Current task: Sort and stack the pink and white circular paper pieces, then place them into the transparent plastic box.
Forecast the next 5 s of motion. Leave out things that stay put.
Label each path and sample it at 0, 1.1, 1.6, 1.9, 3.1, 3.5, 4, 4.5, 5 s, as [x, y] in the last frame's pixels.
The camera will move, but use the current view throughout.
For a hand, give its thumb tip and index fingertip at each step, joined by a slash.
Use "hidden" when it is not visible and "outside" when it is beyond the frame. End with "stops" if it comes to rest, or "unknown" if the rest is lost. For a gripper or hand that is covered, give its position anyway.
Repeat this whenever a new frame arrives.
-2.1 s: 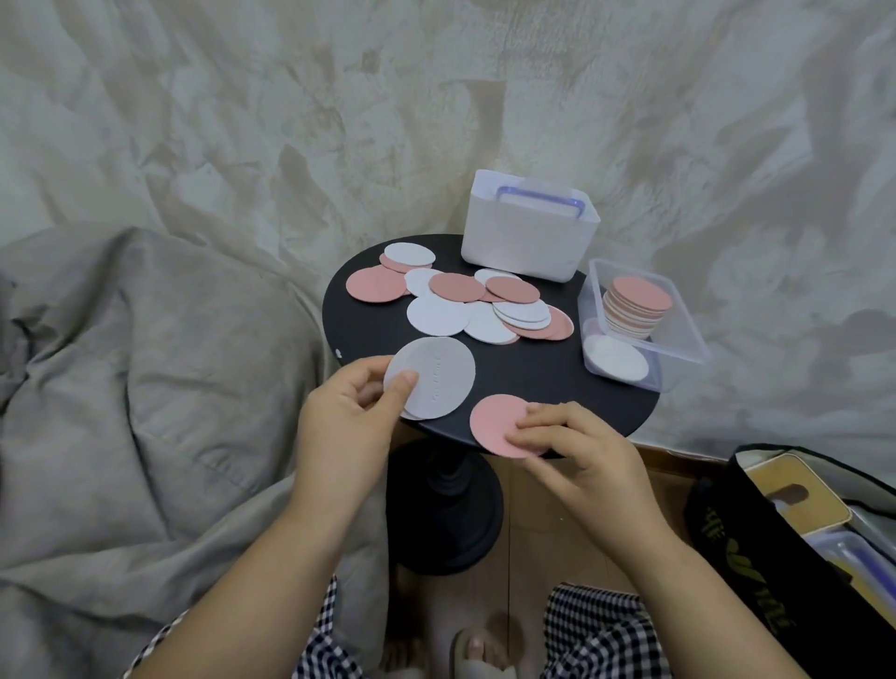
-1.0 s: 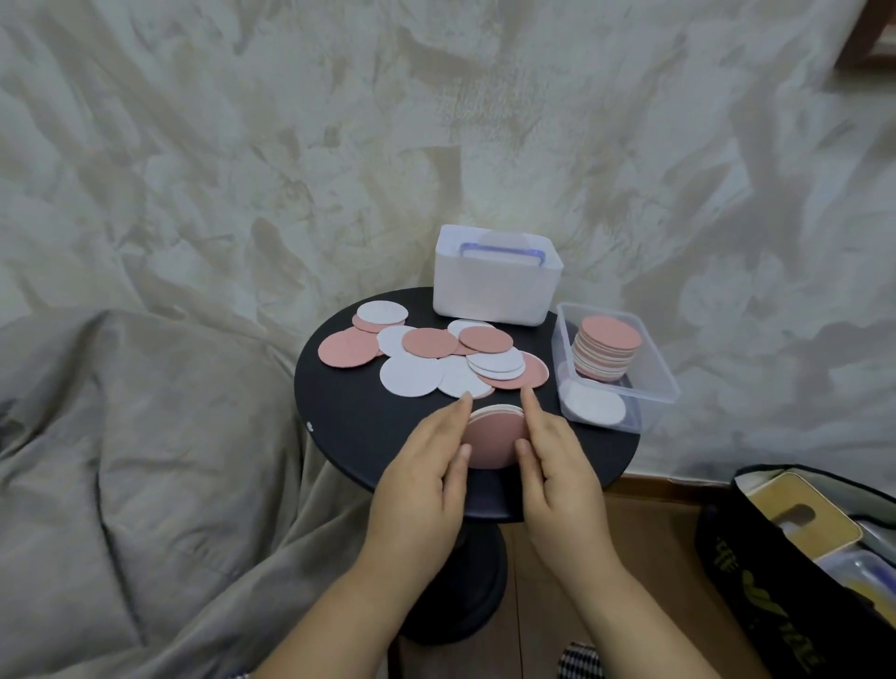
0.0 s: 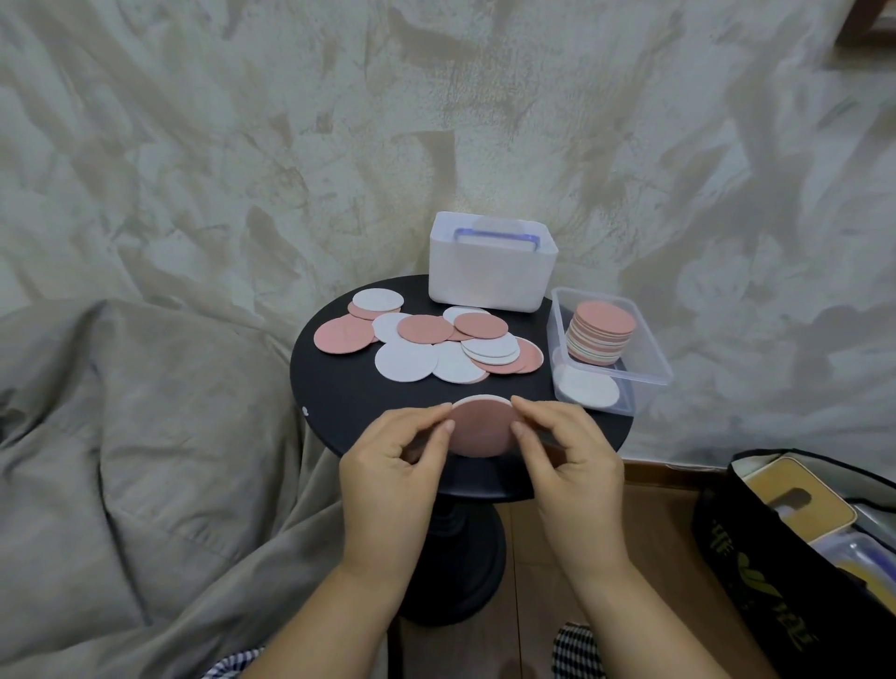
pink paper circle: [482, 427] [628, 336] [594, 375] [590, 381] stops
white paper circle: [406, 360] [406, 360] [406, 360] [406, 360] [406, 360] [420, 392] [421, 413] [416, 442] [367, 378]
pink paper circle: [480, 325] [480, 325] [480, 325] [480, 325] [480, 325] [465, 333] [492, 419] [508, 462] [404, 379]
left hand: [446, 424]/[455, 404] [590, 376]/[589, 347] [588, 372]/[584, 351] [588, 372]/[582, 351] [433, 361]/[427, 329] [417, 427]/[419, 414] [428, 447]/[416, 428] [401, 445]/[417, 432] [387, 374]/[392, 375]
right hand: [517, 425]/[514, 393] [646, 322]/[631, 308] [595, 350]/[580, 345] [591, 358]/[573, 349] [491, 314]/[476, 307] [452, 357]/[449, 334] [487, 463]/[484, 413] [509, 461]/[505, 452] [471, 366]/[474, 342]

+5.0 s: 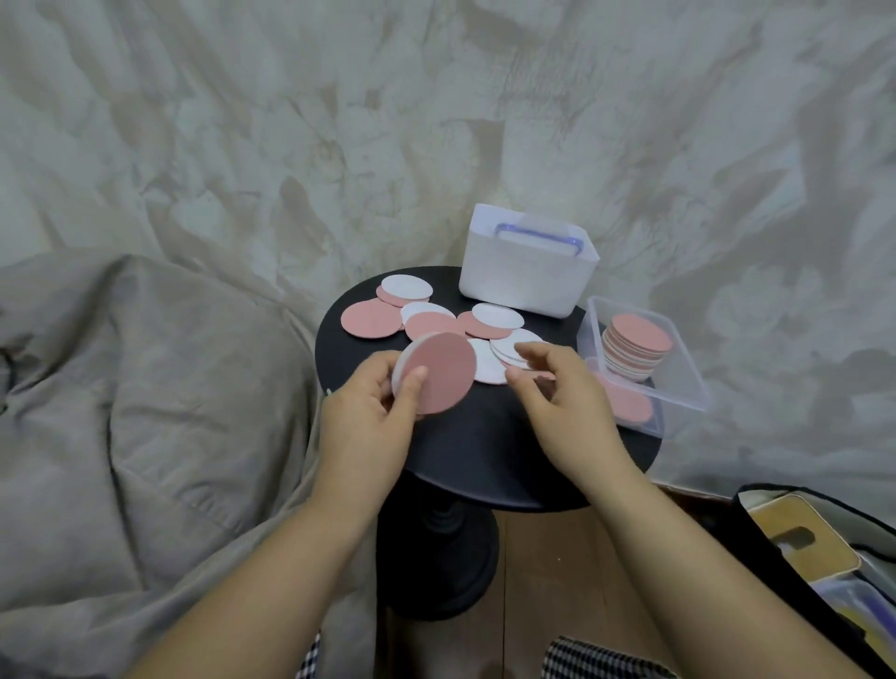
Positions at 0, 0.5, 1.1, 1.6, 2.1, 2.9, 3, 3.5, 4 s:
white paper circle: [400, 367] [395, 372] [424, 389] hidden hidden hidden hidden hidden hidden
pink paper circle: [438, 372] [429, 384] [461, 405] [497, 390] [526, 405] [526, 405] [525, 408] hidden hidden
white paper circle: [518, 344] [497, 384] [501, 462] [526, 424] [530, 437] [529, 435] [528, 439] [561, 427] [684, 357]
left hand: [423, 366]/[428, 367] [412, 377]/[412, 368] [443, 396]/[455, 388] [506, 412]/[532, 380] [514, 439]/[517, 370] [492, 429]/[507, 405] [488, 431]/[503, 408] [516, 414]/[535, 400] [626, 398]/[631, 351]
right hand: [507, 367]/[511, 343] [497, 400]/[491, 377] [518, 476]/[508, 462] [545, 410]/[543, 378] [544, 432]/[558, 382] [562, 434]/[561, 402] [560, 435]/[565, 406] [583, 420]/[587, 398] [710, 348]/[706, 331]

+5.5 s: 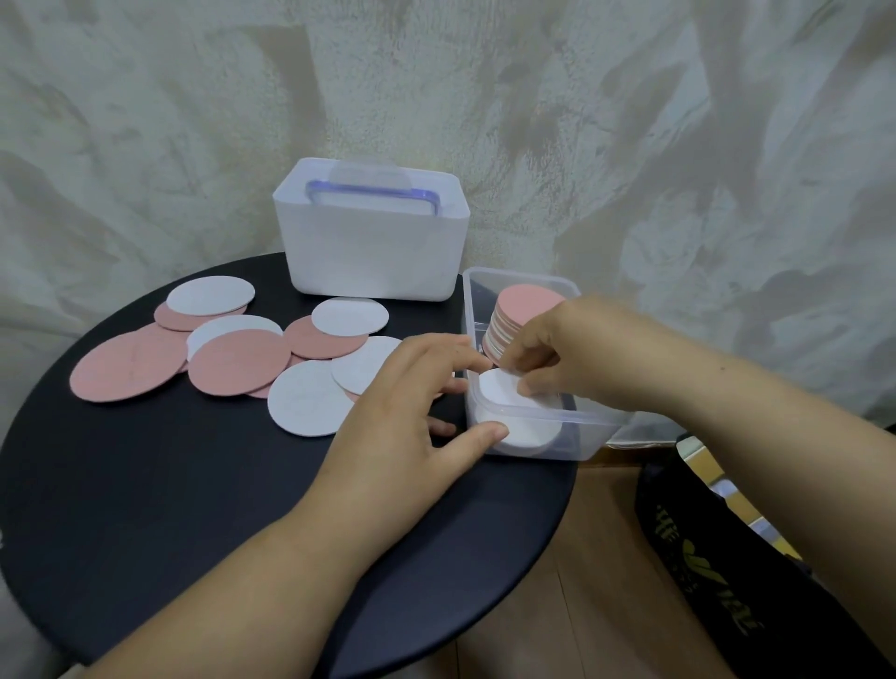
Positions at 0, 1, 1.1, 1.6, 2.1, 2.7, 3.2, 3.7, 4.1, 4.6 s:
pink paper circle: [239, 363] [238, 359] [245, 369] [235, 455] [191, 608] [135, 473] [109, 477] [154, 500] [321, 480] [354, 488]
white paper circle: [367, 365] [349, 372] [374, 364] [388, 474] [374, 602] [173, 533] [158, 510] [213, 537] [290, 517] hidden
white paper circle: [311, 398] [311, 398] [311, 398] [311, 398] [311, 398] [311, 398] [310, 514] [335, 594] [362, 550] [362, 543]
left hand: [506, 430]/[506, 364] [258, 409]/[264, 344] [259, 417]/[278, 361] [222, 549]/[244, 469] outside/[175, 636] [110, 534]/[106, 521] [96, 508]/[86, 500] [152, 543]/[150, 522] [266, 578]/[269, 501] [262, 586]/[280, 472]
right hand: [513, 384]/[492, 363] [302, 405]/[315, 338] [316, 426]/[334, 358] [350, 584]/[373, 486] [391, 644]/[384, 642] [291, 495]/[276, 470] [262, 674]/[297, 544] [340, 638]/[318, 661] [383, 559]/[387, 506] [395, 570]/[401, 456]

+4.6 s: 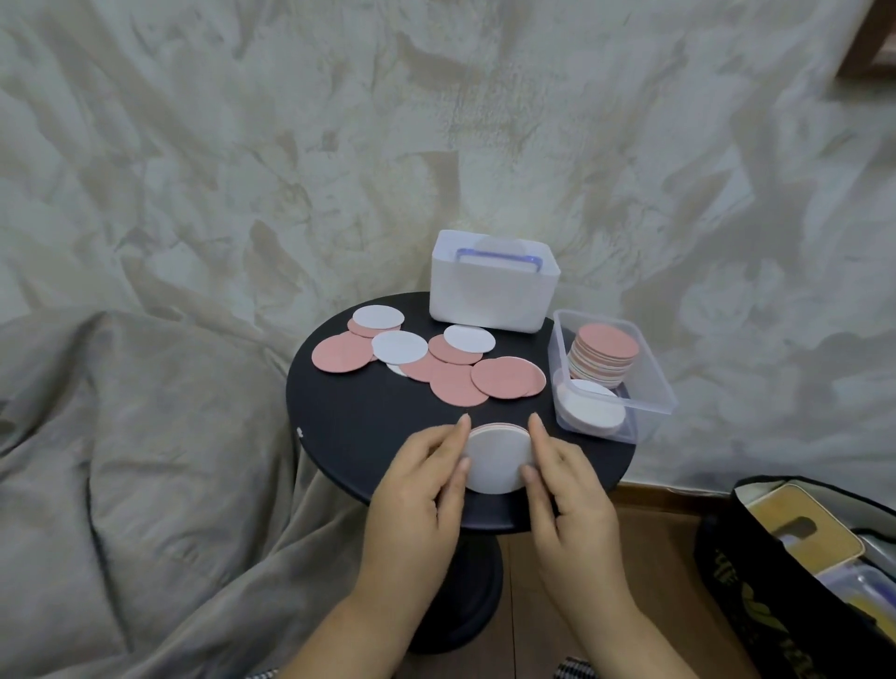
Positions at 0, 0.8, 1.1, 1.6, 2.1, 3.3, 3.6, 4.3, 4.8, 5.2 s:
white paper circle: [498, 461] [494, 460] [619, 354] [625, 371] [601, 394] [590, 402] stops
pink paper circle: [458, 386] [458, 386] [458, 386] [458, 386] [458, 386] [458, 386] [458, 386] [458, 394] [437, 427] [415, 475]
pink paper circle: [503, 377] [503, 377] [503, 377] [503, 377] [503, 377] [503, 377] [503, 377] [498, 368] [497, 441] [500, 441]
pink paper circle: [538, 379] [538, 379] [538, 379] [538, 379] [538, 379] [538, 379] [538, 379] [538, 379] [508, 413] [498, 425]
white paper circle: hidden hidden hidden hidden hidden hidden hidden hidden [496, 406] [504, 423]
left hand: [463, 455]/[467, 405] [459, 456]/[471, 431] [523, 414]/[532, 383] [596, 408]/[587, 367] [592, 414]/[588, 371] [592, 413]/[592, 369] [588, 411]/[590, 365] [462, 431]/[464, 401] [441, 465]/[428, 442] [415, 521]/[411, 491]
right hand: [526, 466]/[531, 405] [524, 459]/[518, 433] [650, 353]/[653, 326] [645, 354]/[629, 343] [608, 368]/[587, 365] [589, 385]/[573, 372] [592, 385]/[575, 372] [468, 405]/[475, 364] [486, 482]/[492, 428] [512, 444]/[503, 440]

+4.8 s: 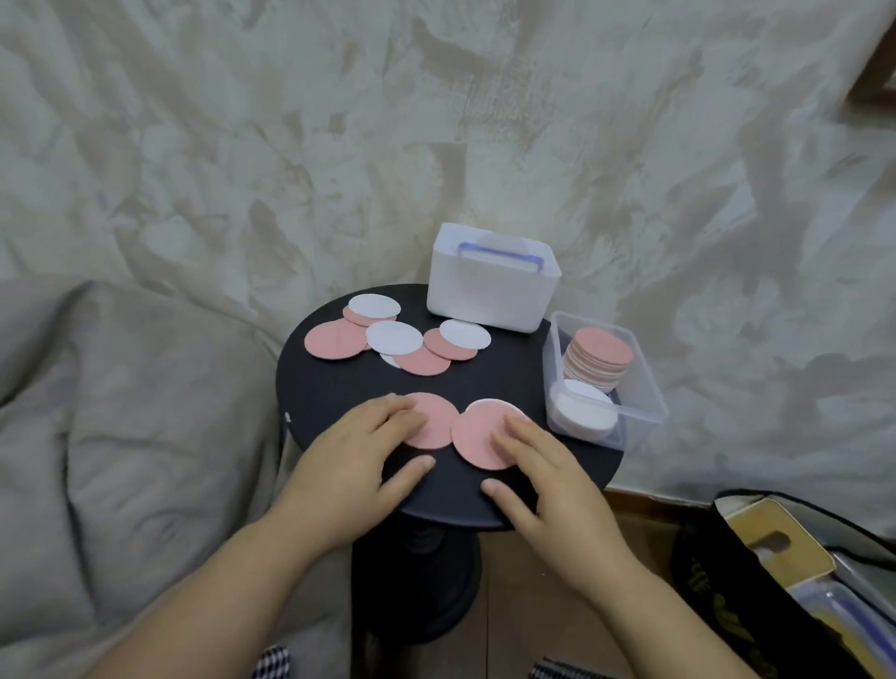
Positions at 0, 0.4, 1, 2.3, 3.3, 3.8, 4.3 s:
pink paper circle: [427, 420] [401, 467] [423, 413] [424, 413] hidden hidden hidden
pink paper circle: [487, 437] [491, 437] [469, 432] [483, 414] [449, 451] stops
pink paper circle: [500, 410] [489, 421] hidden [445, 388] hidden hidden hidden
white paper circle: [490, 402] [496, 419] stops
left hand: [429, 458]/[417, 434] [400, 512]/[397, 482] [403, 411]/[416, 415] [419, 418]/[419, 412] [445, 465]/[434, 393] [413, 456]/[421, 425] [413, 451]/[423, 434]
right hand: [473, 478]/[483, 424] [501, 441]/[493, 437] [510, 437]/[504, 416] [523, 384]/[507, 401] [479, 452]/[471, 397] [475, 456]/[469, 418] [483, 451]/[472, 417]

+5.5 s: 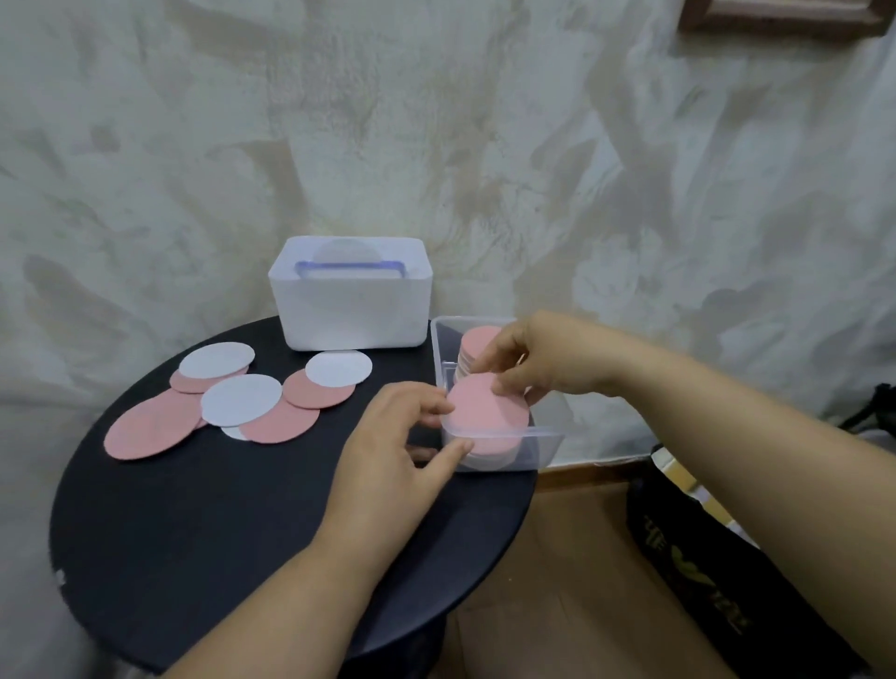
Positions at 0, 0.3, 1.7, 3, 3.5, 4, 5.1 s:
white paper circle: hidden hidden [353, 506] [370, 559] [380, 559] [205, 560] [214, 569]
white paper circle: [241, 399] [241, 399] [244, 396] [216, 503] [244, 533] [234, 604] hidden
white paper circle: [339, 368] [339, 368] [339, 368] [339, 368] [339, 368] [339, 368] [383, 568]
left hand: [466, 442]/[459, 407] [467, 444]/[460, 410] [269, 443]/[252, 389] [171, 538]/[189, 519] [156, 552]/[175, 546] [169, 562]/[166, 549] [182, 569]/[171, 572]
right hand: [492, 385]/[468, 375] [487, 390]/[462, 376] [313, 566]/[314, 485] [352, 648]/[359, 549] [403, 527]/[392, 519] [294, 484]/[296, 449] [359, 669]/[361, 627]

